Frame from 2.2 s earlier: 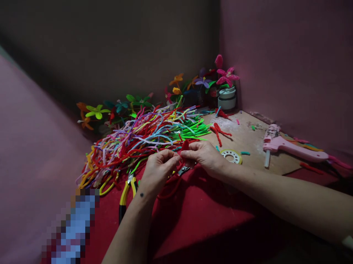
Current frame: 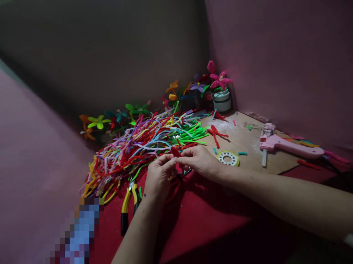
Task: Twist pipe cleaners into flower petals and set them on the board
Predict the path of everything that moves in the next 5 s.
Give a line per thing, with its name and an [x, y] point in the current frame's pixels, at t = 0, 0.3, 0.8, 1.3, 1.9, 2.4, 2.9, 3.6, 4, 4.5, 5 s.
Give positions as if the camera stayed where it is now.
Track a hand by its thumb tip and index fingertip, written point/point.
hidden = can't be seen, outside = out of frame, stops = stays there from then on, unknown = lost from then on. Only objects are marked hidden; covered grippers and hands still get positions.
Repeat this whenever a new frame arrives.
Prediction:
red pipe cleaner: [176, 153] [176, 155] [178, 157] [185, 144] [187, 148] [193, 140] [184, 142] [183, 155] [185, 159] [186, 158] [187, 150]
left hand: [177, 158]/[176, 159] [179, 158]/[181, 155] [180, 159]/[181, 163] [185, 159]/[185, 164] [200, 168]/[197, 178] unknown
right hand: [177, 161]/[181, 167] [178, 166]/[185, 170] [178, 170]/[185, 172] [183, 147]/[188, 154] [184, 148]/[189, 152] [188, 143]/[194, 146] [183, 145]/[189, 150] [181, 160]/[184, 162] [183, 165]/[186, 165] [184, 163]/[192, 164] [185, 153]/[189, 157]

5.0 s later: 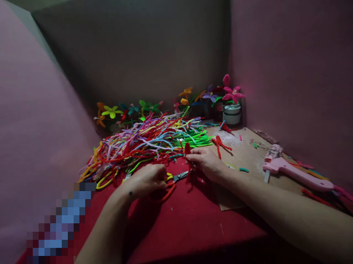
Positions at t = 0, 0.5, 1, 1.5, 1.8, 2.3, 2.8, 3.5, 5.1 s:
red pipe cleaner: [188, 154] [192, 145] [192, 146] [188, 151] [188, 152] [186, 151] [178, 160] [182, 165] [221, 142]
scissors with red and yellow handles: [172, 181] [165, 169] [172, 164] [179, 168] [179, 168] [172, 173] stops
left hand: [166, 182]/[164, 181] [170, 174]/[170, 169] [172, 166]/[177, 150] [176, 171]/[183, 160] [175, 173]/[176, 169] [169, 176]/[167, 175] [181, 162]/[182, 164] [180, 157]/[178, 156] unknown
right hand: [186, 157]/[189, 161] [192, 146]/[195, 146] [193, 148]/[198, 149] [189, 156]/[189, 156] [190, 156]/[193, 156] [185, 155]/[188, 156] [182, 169]/[183, 171] [181, 172]/[184, 175] unknown

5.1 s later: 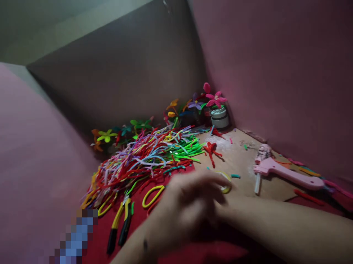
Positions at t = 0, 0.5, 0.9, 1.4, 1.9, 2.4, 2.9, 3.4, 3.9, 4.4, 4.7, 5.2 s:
red pipe cleaner: hidden hidden hidden hidden hidden [166, 176] [172, 181] [177, 172] [179, 182] [181, 185] [188, 182] [173, 169]

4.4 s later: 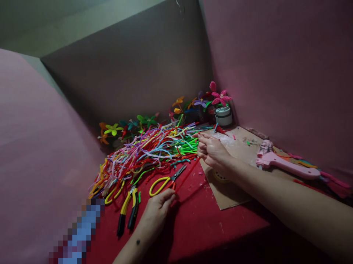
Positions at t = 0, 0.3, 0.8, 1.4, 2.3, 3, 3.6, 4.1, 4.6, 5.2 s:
red pipe cleaner: [189, 174] [195, 171] [181, 159] [188, 154] [180, 158] [180, 159] [181, 160] [179, 160] [173, 158] [169, 157]
left hand: [176, 195]/[177, 203] [184, 199]/[186, 207] [159, 175]/[160, 179] [179, 159]/[180, 156] [185, 159]/[185, 161] [180, 157]/[182, 160] [179, 155]/[180, 162] [178, 155]/[180, 163] [178, 156]/[178, 165] [179, 158]/[179, 168]
right hand: [197, 135]/[196, 136] [206, 130]/[208, 129] [201, 137]/[201, 132] [191, 146]/[189, 144] [182, 160]/[183, 167] [184, 161]/[181, 163] [185, 161]/[183, 160] [184, 166]/[183, 163] [184, 165]/[180, 168] [181, 172]/[183, 181]

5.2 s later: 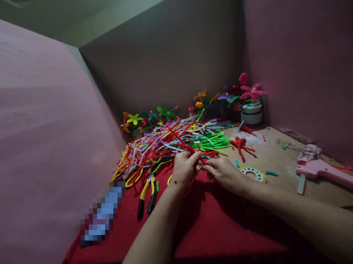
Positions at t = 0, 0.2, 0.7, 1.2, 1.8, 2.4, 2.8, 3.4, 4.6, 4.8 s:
red pipe cleaner: [191, 150] [190, 150] [192, 150] [195, 155] [199, 153] [196, 150] [194, 147] [192, 145] [201, 144] [200, 148]
left hand: [202, 151]/[201, 162] [203, 152]/[201, 162] [206, 154]/[201, 165] [197, 151]/[194, 161] [197, 150]/[195, 153] [204, 154]/[199, 158] [204, 154]/[198, 161] [202, 152]/[197, 161] [195, 148]/[193, 150] [204, 154]/[201, 160]
right hand: [203, 166]/[205, 176] [204, 166]/[204, 177] [201, 166]/[203, 171] [202, 170]/[205, 176] [201, 166]/[206, 171] [206, 162]/[202, 168] [203, 163]/[200, 170] [202, 165]/[203, 173] [204, 161]/[207, 165] [204, 164]/[207, 168]

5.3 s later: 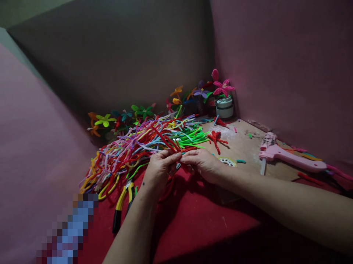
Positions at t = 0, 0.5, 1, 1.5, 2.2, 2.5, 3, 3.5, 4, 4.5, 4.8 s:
red pipe cleaner: [174, 148] [176, 148] [175, 148] [175, 150] [175, 172] [185, 154] [181, 152] [179, 149] [180, 153] [181, 165] [180, 174]
left hand: [182, 153]/[178, 159] [180, 154]/[180, 157] [180, 156]/[183, 151] [178, 158]/[179, 158] [180, 164]/[176, 169] [180, 157]/[182, 156] [182, 158]/[180, 165] [177, 155]/[178, 155] [174, 159]/[176, 163] [182, 164]/[180, 169] [183, 159]/[181, 164]
right hand: [181, 161]/[185, 165] [183, 158]/[184, 161] [184, 156]/[186, 158] [184, 160]/[185, 162] [185, 166]/[185, 172] [183, 156]/[185, 160] [185, 161]/[185, 168] [183, 157]/[183, 162] [190, 143]/[187, 150] [185, 167]/[186, 171] [183, 164]/[186, 168]

